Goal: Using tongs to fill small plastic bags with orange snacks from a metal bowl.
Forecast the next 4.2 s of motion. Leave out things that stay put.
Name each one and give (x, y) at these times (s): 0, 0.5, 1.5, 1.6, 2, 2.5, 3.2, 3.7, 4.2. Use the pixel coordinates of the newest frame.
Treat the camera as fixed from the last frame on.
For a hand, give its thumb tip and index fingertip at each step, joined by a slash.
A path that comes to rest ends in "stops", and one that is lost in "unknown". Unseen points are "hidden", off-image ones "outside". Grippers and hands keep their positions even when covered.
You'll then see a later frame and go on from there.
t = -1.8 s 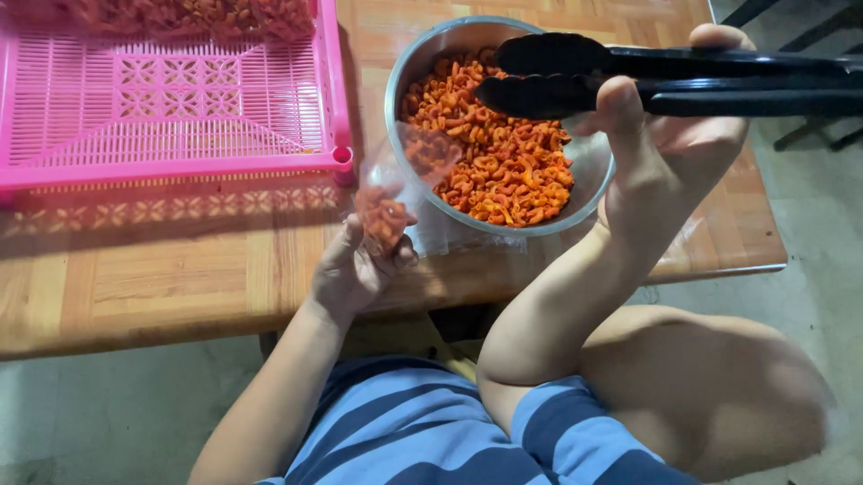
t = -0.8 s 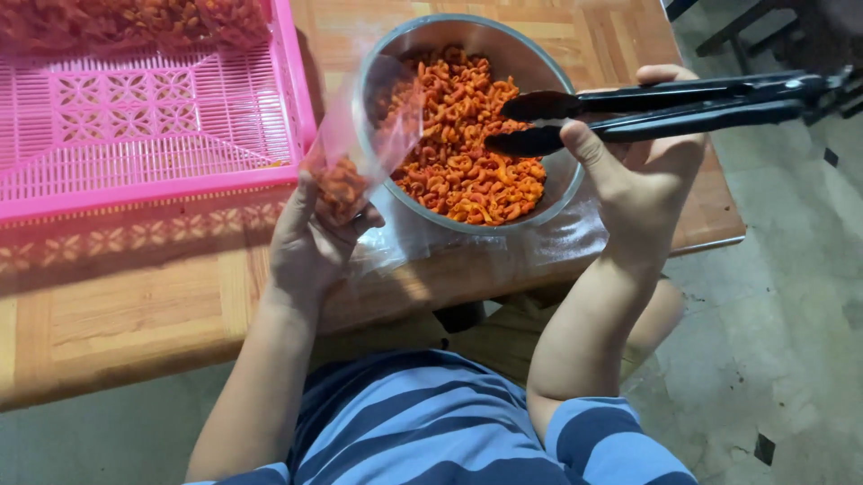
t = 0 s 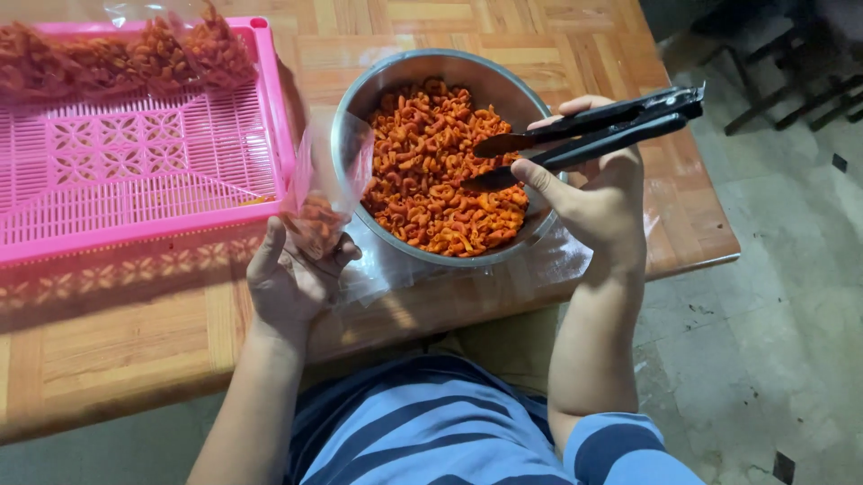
black kitchen tongs: (596, 135) (569, 52) outside outside outside outside outside outside (600, 23)
small clear plastic bag of orange snacks: (325, 193) (325, 196) (308, 190) (299, 188) (283, 212) (282, 237) (276, 244) (278, 238) (289, 231)
left hand: (276, 219)/(320, 202) (276, 220)/(319, 203) (277, 216)/(317, 199) (275, 217)/(315, 199) (271, 239)/(294, 209) (278, 267)/(295, 238) (275, 268)/(287, 240) (277, 270)/(295, 243) (273, 262)/(297, 236)
right hand: (516, 169)/(560, 115) (456, 114)/(506, 34) (482, 57)/outside (491, 68)/outside (508, 70)/outside (526, 57)/outside (526, 62)/outside (521, 59)/outside (541, 50)/(570, 45)

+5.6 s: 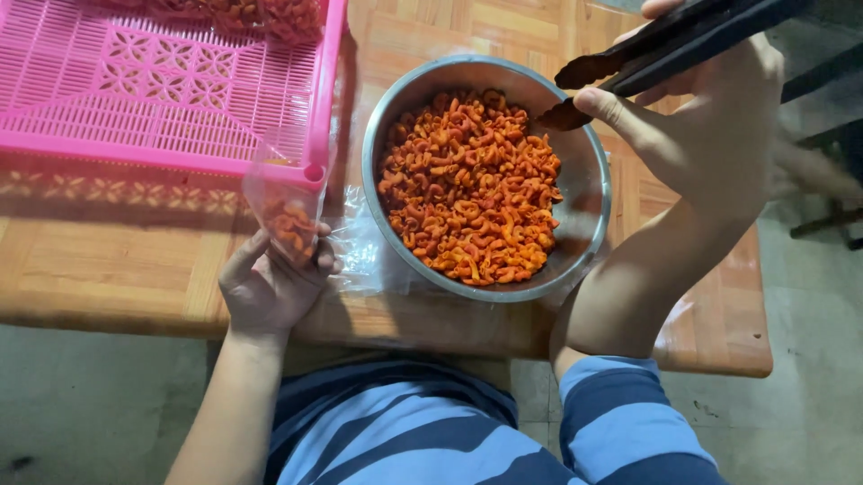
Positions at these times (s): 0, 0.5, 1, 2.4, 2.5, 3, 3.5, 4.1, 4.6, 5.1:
black kitchen tongs: (681, 43) (635, 58) (695, 54) (743, 28) (745, 23) outside outside (778, 65) (773, 87) (704, 33)
small clear plastic bag of orange snacks: (287, 209) (308, 212) (311, 208) (308, 200) (309, 201) (318, 210) (307, 207) (325, 217) (316, 206) (308, 201)
left hand: (265, 230)/(301, 217) (273, 233)/(309, 183) (275, 230)/(315, 210) (281, 222)/(316, 211) (281, 225)/(318, 214) (283, 226)/(328, 224) (279, 224)/(323, 219) (289, 230)/(324, 208) (289, 221)/(323, 209) (288, 218)/(320, 209)
right hand: (574, 86)/(643, 22) (551, 101)/(610, 28) (576, 96)/(650, 27) (603, 76)/(682, 5) (600, 75)/outside (582, 45)/outside (607, 49)/outside (619, 101)/(733, 8) (611, 124)/(730, 31) (558, 103)/(627, 15)

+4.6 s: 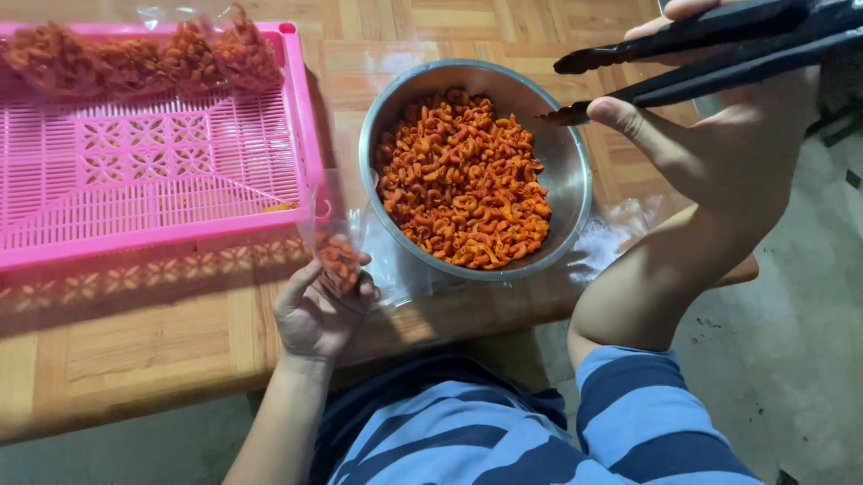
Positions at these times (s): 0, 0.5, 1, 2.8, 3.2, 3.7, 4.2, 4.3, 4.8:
black kitchen tongs: (715, 57) (647, 21) (704, 6) (548, 69) (642, 84) (714, 217) (759, 160) (748, 119) (631, 54)
small clear plastic bag of orange snacks: (334, 242) (324, 240) (341, 225) hidden hidden hidden hidden hidden (406, 257)
left hand: (315, 263)/(340, 243) (312, 261)/(336, 244) (320, 242)/(348, 222) (296, 258)/(314, 253) (294, 175)/(310, 177) unknown
right hand: (589, 110)/(671, 21) (540, 102)/(582, 20) (606, 75)/(652, 7) (571, 46)/(591, 40) (566, 136)/(611, 88) (608, 277)/(637, 215) (634, 207)/(690, 138) (622, 183)/(672, 121) (572, 93)/(619, 35)

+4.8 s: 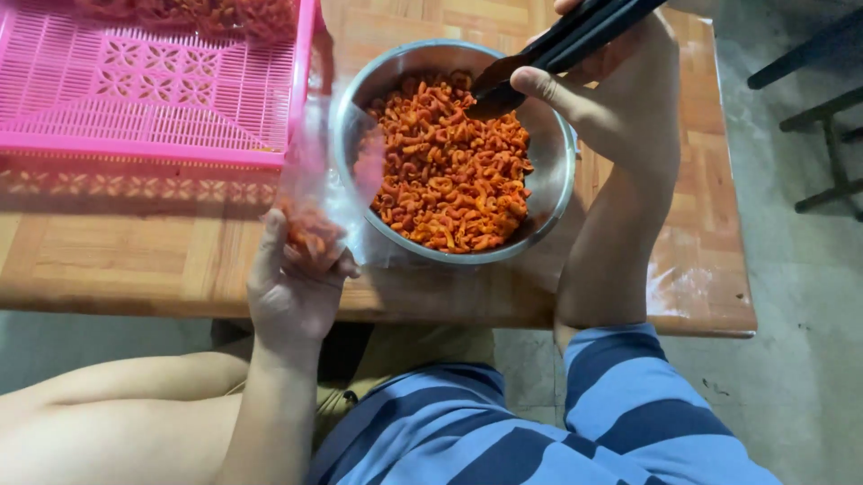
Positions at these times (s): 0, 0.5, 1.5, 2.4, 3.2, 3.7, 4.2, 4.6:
black kitchen tongs: (573, 38) (489, 53) (472, 66) (573, 33) (626, 37) (623, 36) (619, 39) (621, 47)
small clear plastic bag of orange snacks: (325, 205) (333, 206) (348, 206) (360, 217) stops
left hand: (271, 214)/(312, 222) (277, 215)/(329, 203) (305, 217)/(335, 201) (315, 229)/(334, 219) (321, 228)/(341, 218) stops
right hand: (511, 70)/(564, 17) (445, 95)/(474, 37) (434, 126)/(450, 77) (490, 72)/(539, 23) (519, 82)/(586, 21) (513, 83)/(584, 19) (513, 85)/(586, 20) (525, 90)/(602, 25)

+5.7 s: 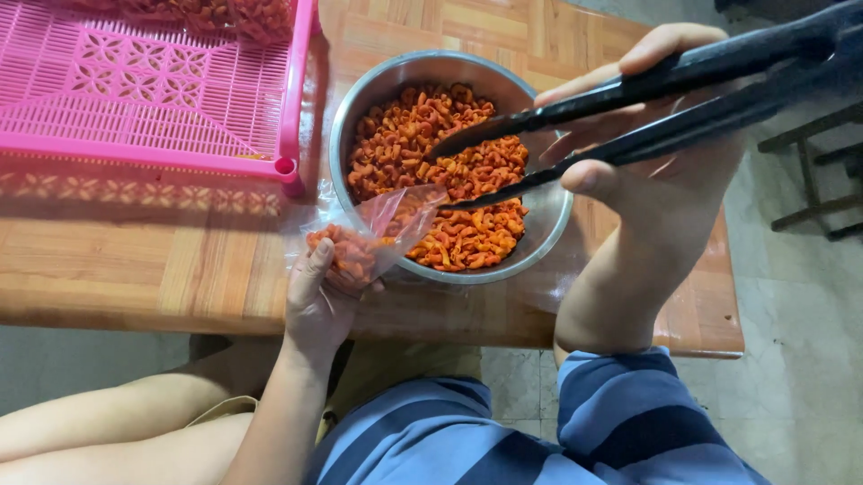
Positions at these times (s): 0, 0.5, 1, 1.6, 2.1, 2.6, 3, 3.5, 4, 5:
black kitchen tongs: (667, 105) (557, 67) (548, 68) (547, 69) (551, 69) (553, 66) (560, 59) (610, 47) (651, 62) (602, 120)
right hand: (558, 180)/(635, 68) (512, 102)/(550, 46) (510, 96)/(551, 55) (507, 103)/(548, 64) (513, 102)/(543, 64) (516, 101)/(545, 63) (512, 85)/(553, 43) (532, 70)/(580, 31) (563, 93)/(633, 30) (468, 205)/(523, 109)

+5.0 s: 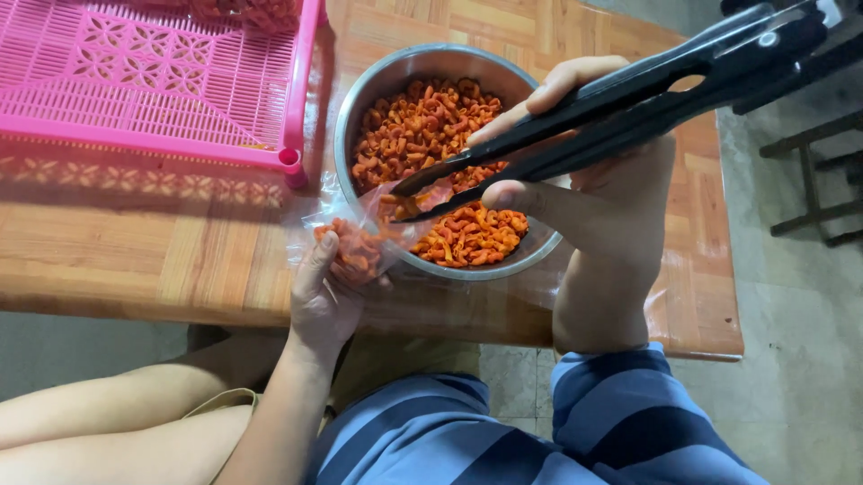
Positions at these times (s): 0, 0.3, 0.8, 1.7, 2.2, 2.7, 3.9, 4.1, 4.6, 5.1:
black kitchen tongs: (620, 115) (619, 124) (679, 79) (527, 76) (525, 72) (536, 72) (536, 75) (545, 67) (643, 100) (630, 102)
small clear plastic bag of orange snacks: (371, 233) (371, 233) (364, 225) (356, 207) (359, 202) (362, 208) stops
left hand: (331, 236)/(354, 229) (331, 237)/(358, 226) (309, 248)/(351, 225) (320, 245)/(329, 215) (317, 245)/(334, 206) (331, 249)/(333, 213) (329, 248)/(331, 212) (330, 248)/(332, 211) (336, 253)/(332, 213) (329, 253)/(338, 215)
right hand: (479, 199)/(538, 102) (477, 222)/(535, 115) (574, 139)/(651, 31) (477, 129)/(499, 70) (492, 99)/(529, 50) (504, 91)/(543, 52) (501, 92)/(537, 56) (511, 81)/(550, 45) (577, 131)/(654, 56) (565, 142)/(648, 50)

